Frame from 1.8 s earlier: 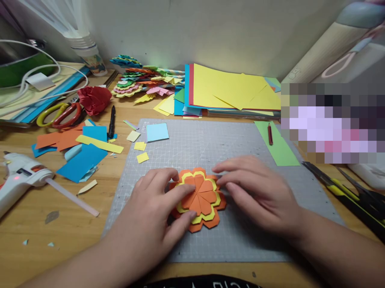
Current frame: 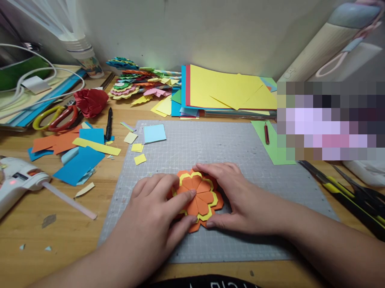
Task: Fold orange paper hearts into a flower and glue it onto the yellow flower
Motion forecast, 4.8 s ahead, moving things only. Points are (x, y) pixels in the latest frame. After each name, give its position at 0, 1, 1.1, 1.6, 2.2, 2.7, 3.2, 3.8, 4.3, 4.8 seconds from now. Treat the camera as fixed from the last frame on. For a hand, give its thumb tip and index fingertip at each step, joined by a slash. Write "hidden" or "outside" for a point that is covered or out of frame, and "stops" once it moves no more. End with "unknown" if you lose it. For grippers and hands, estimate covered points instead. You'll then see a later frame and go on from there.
layered orange and yellow paper flower: (197, 197) (197, 197) (197, 196) (196, 198) (193, 199) (193, 200) (197, 206) (203, 203) (206, 177) (200, 185)
left hand: (188, 212)/(194, 200) (198, 220)/(194, 197) (201, 224)/(193, 198) (200, 220)/(195, 199) (167, 178)/(174, 176) (171, 180)/(178, 177) (192, 216)/(176, 155) (194, 232)/(219, 208) (214, 192)/(203, 176) (206, 195)/(204, 184)
right hand: (206, 226)/(197, 168) (211, 198)/(201, 165) (216, 185)/(205, 164) (220, 172)/(210, 166) (212, 207)/(194, 200) (206, 203)/(196, 204) (249, 173)/(234, 151) (221, 193)/(210, 167) (219, 187)/(209, 170) (216, 205)/(211, 177)

